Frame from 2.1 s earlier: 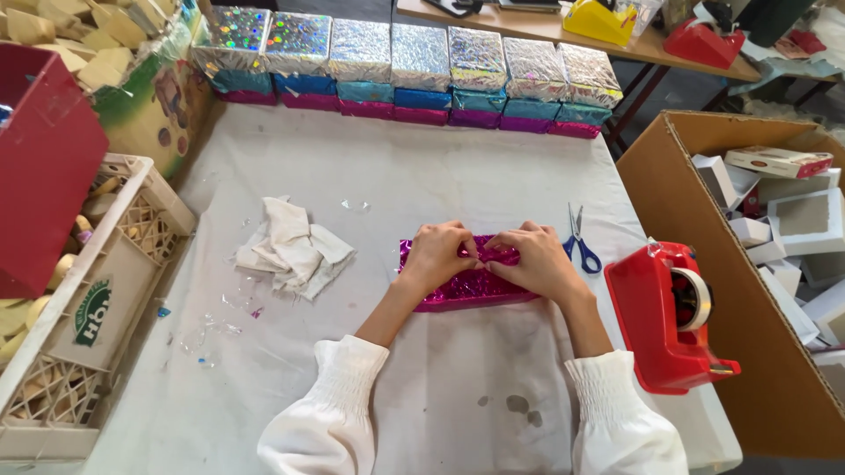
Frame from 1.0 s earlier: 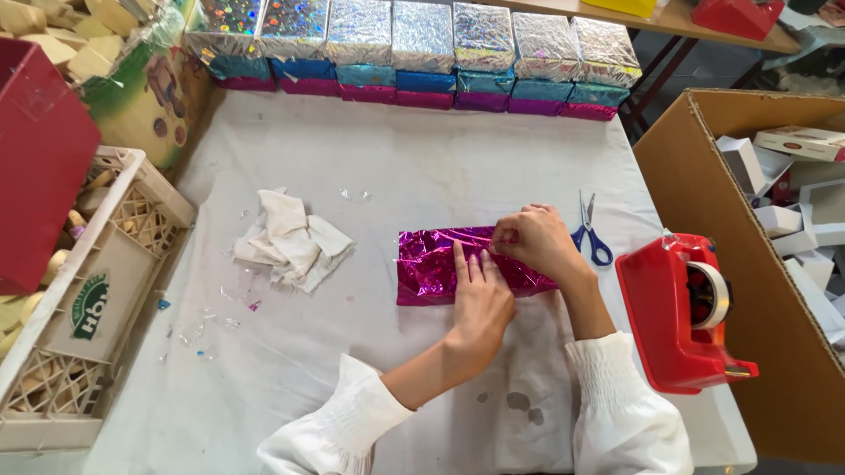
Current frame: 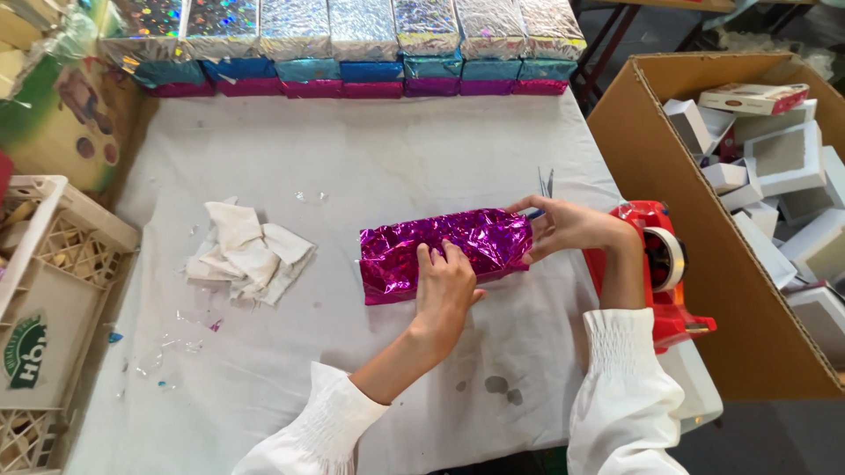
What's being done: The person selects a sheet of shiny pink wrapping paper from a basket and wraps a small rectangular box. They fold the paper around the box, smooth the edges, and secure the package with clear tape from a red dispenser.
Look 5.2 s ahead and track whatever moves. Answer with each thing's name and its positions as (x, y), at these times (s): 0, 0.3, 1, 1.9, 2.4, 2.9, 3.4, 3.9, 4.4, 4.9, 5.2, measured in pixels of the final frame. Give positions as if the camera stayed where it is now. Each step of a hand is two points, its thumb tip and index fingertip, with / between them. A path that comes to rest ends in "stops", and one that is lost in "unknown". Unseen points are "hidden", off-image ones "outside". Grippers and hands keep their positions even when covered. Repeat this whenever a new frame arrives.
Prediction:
left hand: (482, 292)/(450, 252) (481, 292)/(449, 252) (481, 290)/(453, 250) (474, 290)/(451, 261) (486, 307)/(454, 250) (493, 305)/(465, 238) stops
right hand: (526, 255)/(503, 214) (541, 259)/(515, 215) (543, 216)/(541, 189) (408, 255)/(396, 251) (479, 231)/(464, 215) (549, 162)/(575, 150) (718, 294)/(722, 291) (706, 311)/(699, 312) (708, 314)/(699, 312) (720, 322)/(723, 306) (718, 334)/(736, 334)

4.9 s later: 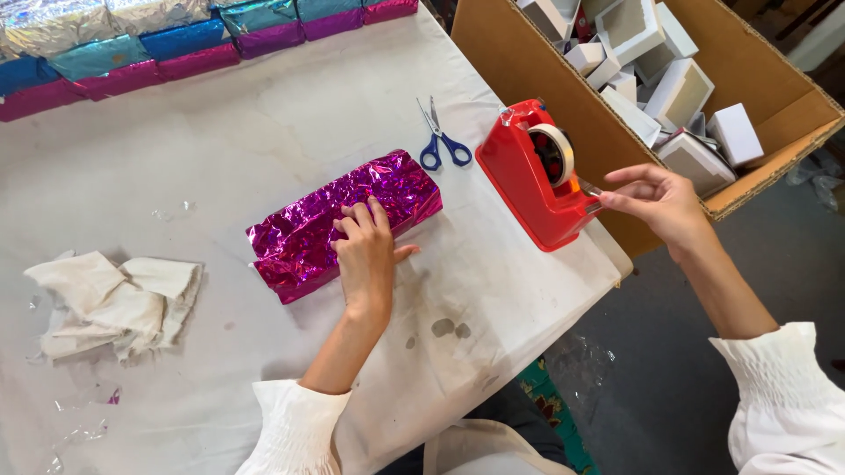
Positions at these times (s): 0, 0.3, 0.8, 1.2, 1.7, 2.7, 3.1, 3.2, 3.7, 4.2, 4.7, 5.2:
piece of clear tape: hidden (598, 210) (597, 220) (593, 244) (405, 181) (376, 173) (372, 173) (369, 174) (365, 178) hidden hidden hidden
right hand: (611, 197)/(610, 182) (612, 209)/(625, 203) (598, 222)/(619, 221) (595, 248)/(614, 229) (421, 193)/(405, 183) (376, 178)/(376, 155) (376, 176)/(365, 160) (375, 176)/(361, 162) (371, 176)/(357, 166) (387, 139)/(355, 115) (408, 194)/(372, 173) (421, 179)/(379, 163)

